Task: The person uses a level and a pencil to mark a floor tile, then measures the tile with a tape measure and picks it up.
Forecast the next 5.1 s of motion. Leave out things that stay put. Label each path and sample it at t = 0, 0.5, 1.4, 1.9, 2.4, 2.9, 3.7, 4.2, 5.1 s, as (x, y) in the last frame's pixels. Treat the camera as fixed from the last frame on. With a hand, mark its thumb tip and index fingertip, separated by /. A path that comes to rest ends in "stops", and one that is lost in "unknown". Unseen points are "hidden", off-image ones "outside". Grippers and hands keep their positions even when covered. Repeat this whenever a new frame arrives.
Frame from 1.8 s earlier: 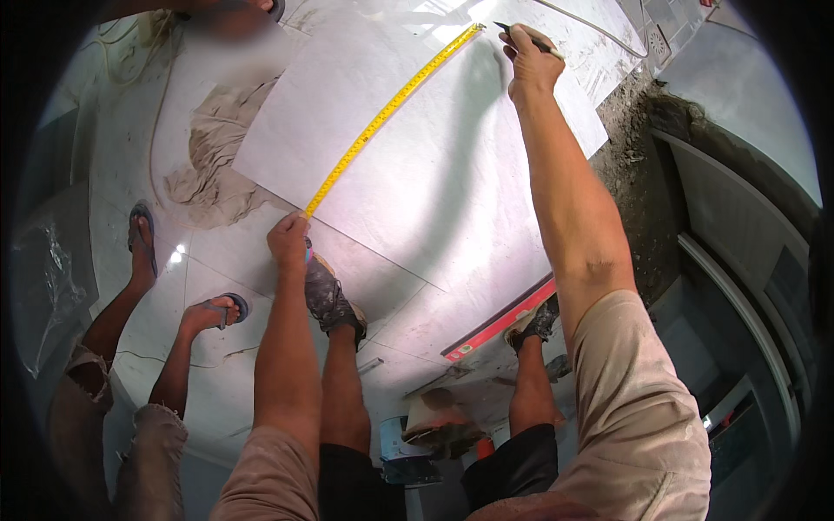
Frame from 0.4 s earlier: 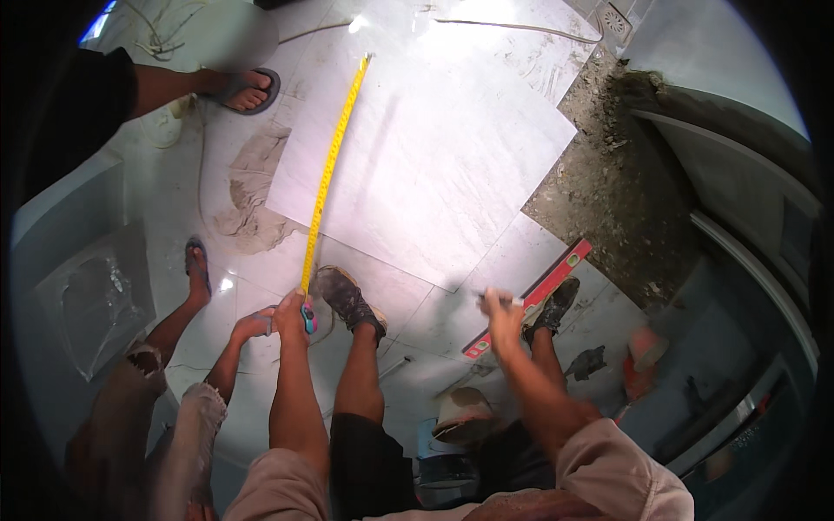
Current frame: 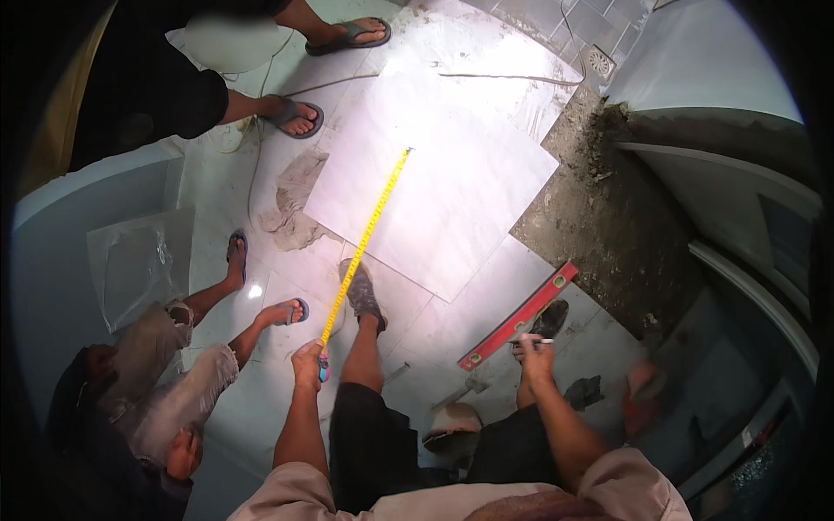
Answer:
teal and pink tape measure with yellow blade: (321, 366) (338, 314) (328, 275) (361, 309) (399, 322) (434, 327) (444, 323) stops
red spirit level: (521, 317) (521, 317) (521, 317) (521, 317) (519, 314) (526, 291) (444, 184) (443, 133) (436, 128)
black pencil with white end: (533, 341) (513, 351) (487, 362) (487, 336) (514, 318) (517, 303) (503, 185) (487, 157) (521, 186)
left hand: (320, 339)/(324, 338) (343, 288)/(347, 288) (329, 252)/(330, 252) (362, 286)/(366, 286) (391, 293)/(395, 301) (424, 300)/(410, 312) (414, 203)/(420, 178) (404, 124)/(403, 96) (404, 117)/(354, 93)
right hand: (523, 335)/(521, 338) (505, 345)/(503, 349) (475, 358)/(476, 363) (479, 335)/(482, 333) (502, 315)/(519, 327) (504, 298)/(524, 298) (468, 199)/(503, 179) (486, 167)/(489, 149) (510, 196)/(523, 174)

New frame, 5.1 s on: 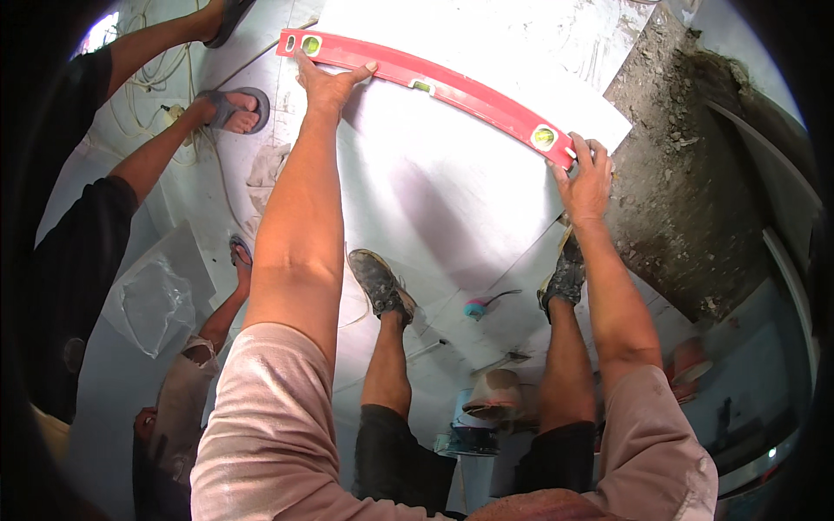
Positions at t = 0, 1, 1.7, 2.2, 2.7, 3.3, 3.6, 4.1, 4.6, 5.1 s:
black pencil with white end: (572, 154) (580, 149) (583, 150) (584, 150) (586, 149) (585, 149) (585, 149) (584, 149) (568, 93) (502, 226)
right hand: (556, 166)/(575, 135) (558, 164)/(576, 132) (559, 169)/(576, 138) (558, 169)/(576, 139) (560, 168)/(579, 139) (561, 167)/(579, 136) (561, 167)/(578, 136) (560, 167)/(578, 136) (563, 82)/(551, 82) (489, 216)/(484, 210)

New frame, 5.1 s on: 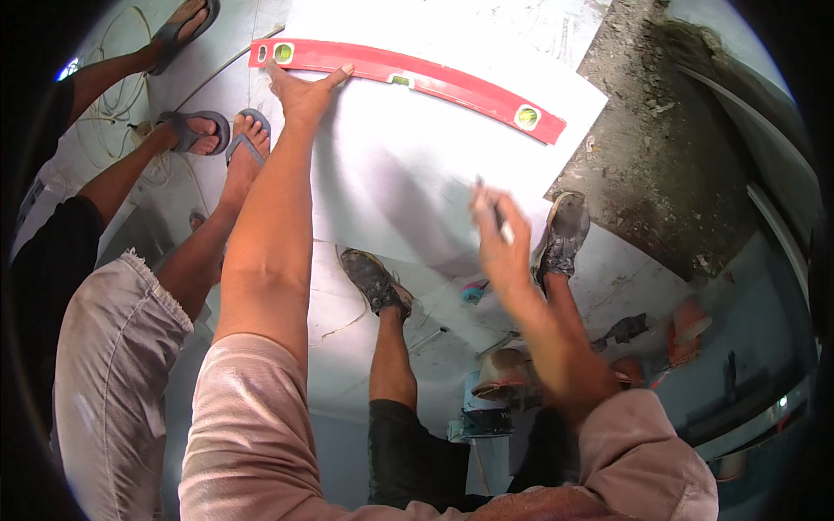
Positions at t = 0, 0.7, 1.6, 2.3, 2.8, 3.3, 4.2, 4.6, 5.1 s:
red spirit level: (405, 72) (387, 72) (372, 73) (406, 71) stops
black pencil with white end: (495, 212) (458, 314) (456, 316) (518, 272) (513, 272) (514, 269) (523, 247) (446, 33) (424, 37)
left hand: (350, 69)/(268, 63) (341, 67)/(274, 56) (333, 71)/(266, 60) (350, 67)/(272, 58) stops
right hand: (482, 204)/(475, 198) (452, 311)/(454, 293) (455, 316)/(454, 299) (507, 264)/(507, 250) (503, 263)/(502, 244) (505, 263)/(505, 245) (511, 240)/(509, 229) (436, 37)/(435, 35) (414, 42)/(414, 37)

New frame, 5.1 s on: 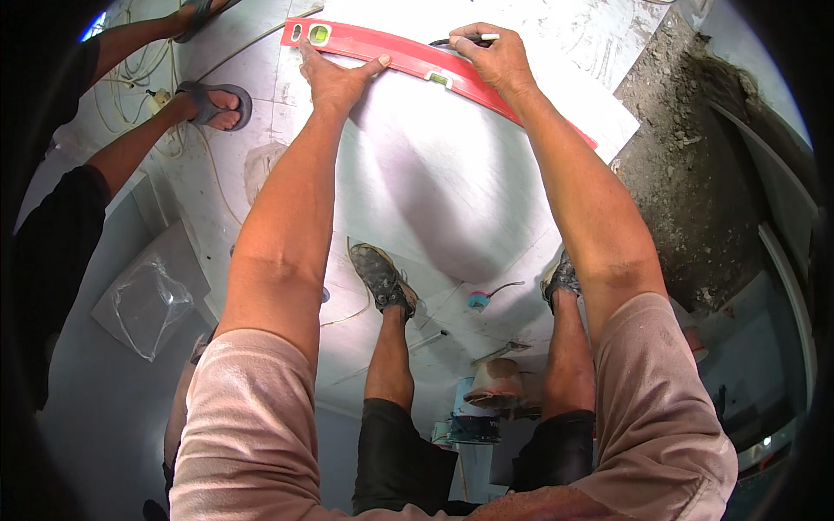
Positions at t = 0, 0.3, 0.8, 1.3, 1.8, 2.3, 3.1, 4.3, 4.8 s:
black pencil with white end: (464, 39) (462, 38) (460, 39) (458, 39) (417, 23) (411, 21) (461, 35) (489, 57) (499, 61)
right hand: (454, 42)/(453, 38) (450, 42)/(451, 37) (451, 43)/(448, 39) (452, 42)/(448, 38) (411, 28)/(411, 22) (406, 25)/(406, 21) (461, 38)/(458, 36) (488, 63)/(484, 55) (497, 66)/(494, 59)

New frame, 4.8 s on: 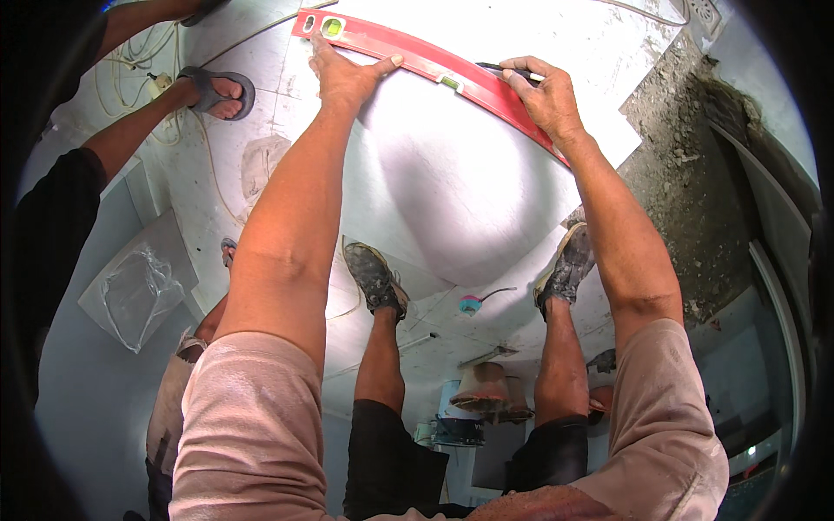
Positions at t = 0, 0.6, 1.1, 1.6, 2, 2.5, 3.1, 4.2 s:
red spirit level: (455, 73) (455, 75) (451, 80) (455, 96) (459, 119) (474, 144) (503, 147) (489, 148)
black pencil with white end: (511, 70) (584, 80) (507, 111) (511, 124) (497, 155) (496, 187) (554, 116) hidden
left hand: (400, 61)/(318, 34) (400, 61)/(317, 34) (398, 62)/(315, 33) (358, 61)/(302, 61) (329, 139)/(293, 132) (334, 147)/(296, 133) (398, 214)/(378, 202) (444, 291)/(440, 293)
right hand: (509, 75)/(505, 68) (575, 54)/(570, 62) (507, 130)/(514, 106) (506, 140)/(512, 125) (490, 172)/(505, 154) (481, 200)/(500, 184) (546, 126)/(538, 101) (449, 297)/(465, 304)

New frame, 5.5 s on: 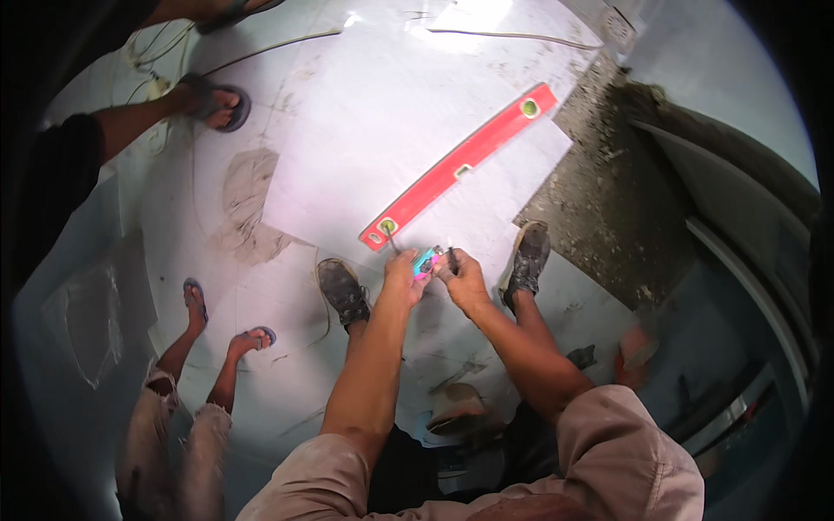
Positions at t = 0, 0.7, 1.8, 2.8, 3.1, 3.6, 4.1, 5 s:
teal and pink tape measure with yellow blade: (426, 264) (377, 237) (435, 86) (513, 70) (493, 64) (497, 63) (503, 61) (468, 100)
black pencil with white end: (452, 260) (457, 145) (447, 59) (510, 61) (489, 57) (493, 55) (498, 54) (463, 93)
left hand: (411, 249)/(414, 246) (402, 216)/(396, 217) (422, 50)/(428, 51) (382, 25)/(377, 14) (371, 22)/(353, 6) (373, 23)/(356, 5) (373, 27)/(367, 15) (379, 49)/(354, 31)
right hand: (435, 264)/(438, 264) (442, 154)/(446, 154) (423, 66)/(423, 58) (501, 71)/(504, 56) (483, 71)/(483, 56) (488, 67)/(489, 52) (494, 69)/(493, 52) (465, 102)/(460, 87)

